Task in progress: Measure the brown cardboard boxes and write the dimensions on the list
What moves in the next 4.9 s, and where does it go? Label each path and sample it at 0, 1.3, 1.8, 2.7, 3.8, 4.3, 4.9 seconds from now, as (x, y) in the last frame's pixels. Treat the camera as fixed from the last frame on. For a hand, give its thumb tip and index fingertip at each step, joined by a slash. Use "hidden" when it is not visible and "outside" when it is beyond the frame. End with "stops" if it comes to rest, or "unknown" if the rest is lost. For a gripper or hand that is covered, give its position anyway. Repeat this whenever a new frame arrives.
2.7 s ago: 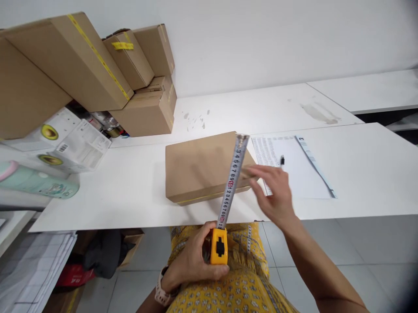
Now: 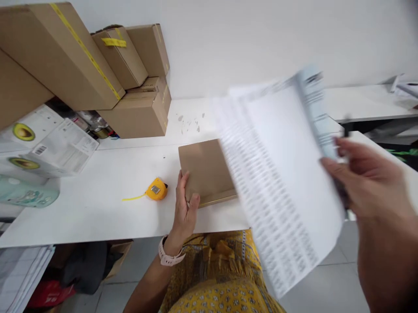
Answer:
brown cardboard box with yellow tape: (208, 171) (190, 189) stops
paper list with handwritten numbers: hidden (240, 207) (235, 199) (230, 198) stops
pen with black cap: hidden (234, 126) (243, 126) (231, 120) stops
left hand: (194, 193)/(186, 173) (213, 143)/(213, 147) (212, 147)/(214, 146) stops

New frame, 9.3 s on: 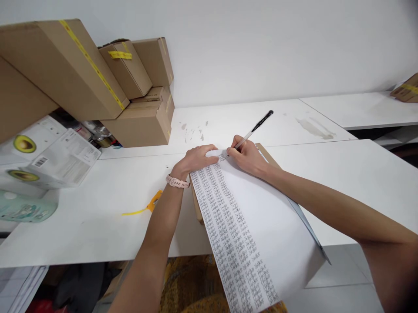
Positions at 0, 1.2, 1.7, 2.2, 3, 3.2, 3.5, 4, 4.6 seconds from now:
yellow tape measure: (155, 201) (155, 201) (155, 201) (162, 204) (231, 255) (226, 253) (182, 209) (158, 198) (163, 183)
paper list with handwritten numbers: (253, 228) (257, 221) (305, 181) (311, 196) (342, 233) stops
pen with black cap: (250, 133) (314, 190) (417, 241) (329, 199) (345, 241) stops
left hand: (218, 158)/(220, 155) (219, 157)/(219, 157) (191, 162)/(182, 146) (170, 210)/(159, 193) (229, 272)/(227, 205) (237, 275)/(233, 212) (180, 206)/(191, 186) (157, 191)/(170, 184) (165, 178)/(176, 173)
right hand: (229, 151)/(235, 152) (286, 171)/(302, 177) (351, 195)/(382, 206) (323, 196)/(334, 197) (258, 224)/(256, 236) (239, 237)/(252, 247) (286, 157)/(297, 178) (275, 157)/(281, 173) (264, 162)/(260, 175)

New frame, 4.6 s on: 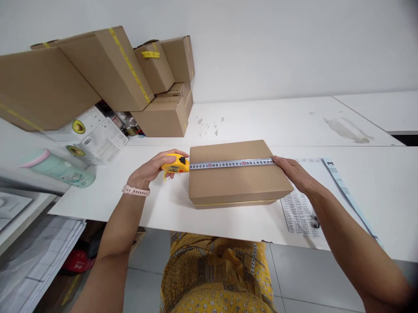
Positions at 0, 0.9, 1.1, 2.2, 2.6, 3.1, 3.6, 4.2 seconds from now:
yellow tape measure: (176, 163) (227, 256) (258, 252) (178, 231) (168, 199) (227, 253) (231, 270) (232, 273)
brown cardboard box with yellow tape: (235, 174) (235, 174) (235, 174) (235, 174) (236, 188) (234, 174) (234, 167) (233, 168)
left hand: (178, 160)/(187, 158) (231, 309)/(245, 238) (276, 273)/(262, 235) (192, 242)/(182, 210) (177, 206)/(174, 179) (239, 294)/(235, 234) outside/(241, 255) outside/(244, 259)
right hand: (272, 156)/(268, 170) (264, 129)/(261, 140) (238, 135)/(242, 145) (302, 158)/(283, 156) (279, 164)/(276, 163) (269, 145)/(263, 149) (263, 144)/(246, 133) (261, 145)/(241, 137)

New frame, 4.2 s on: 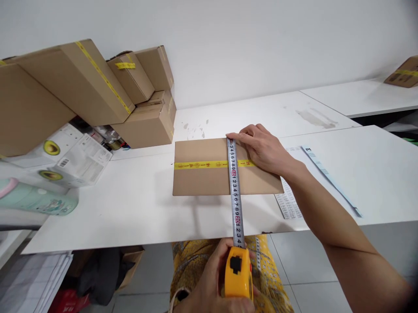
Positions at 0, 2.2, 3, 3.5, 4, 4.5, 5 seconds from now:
yellow tape measure: (238, 272) (142, 242) (167, 199) stops
brown cardboard box with yellow tape: (224, 167) (218, 183) (218, 183) (230, 174) (198, 198) stops
paper list with handwritten numbers: (312, 181) (312, 181) (312, 181) (307, 179) (282, 191) (254, 205) (252, 208)
pen with black cap: (311, 200) (311, 200) (311, 200) (342, 187) (329, 187) (304, 186) (329, 109)
left hand: outside/(248, 255) (160, 231)/(97, 220) (161, 198)/(157, 184) (211, 200)/(205, 184) (190, 190)/(186, 166) (220, 164)/(220, 152) (216, 154)/(221, 150)
right hand: (246, 142)/(226, 137) (298, 177)/(297, 178) (313, 179)/(307, 176) (321, 177)/(337, 179) unknown

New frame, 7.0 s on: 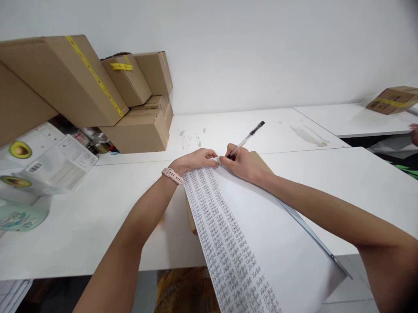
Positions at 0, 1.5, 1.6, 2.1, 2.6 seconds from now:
pen with black cap: (244, 142) (247, 139) stops

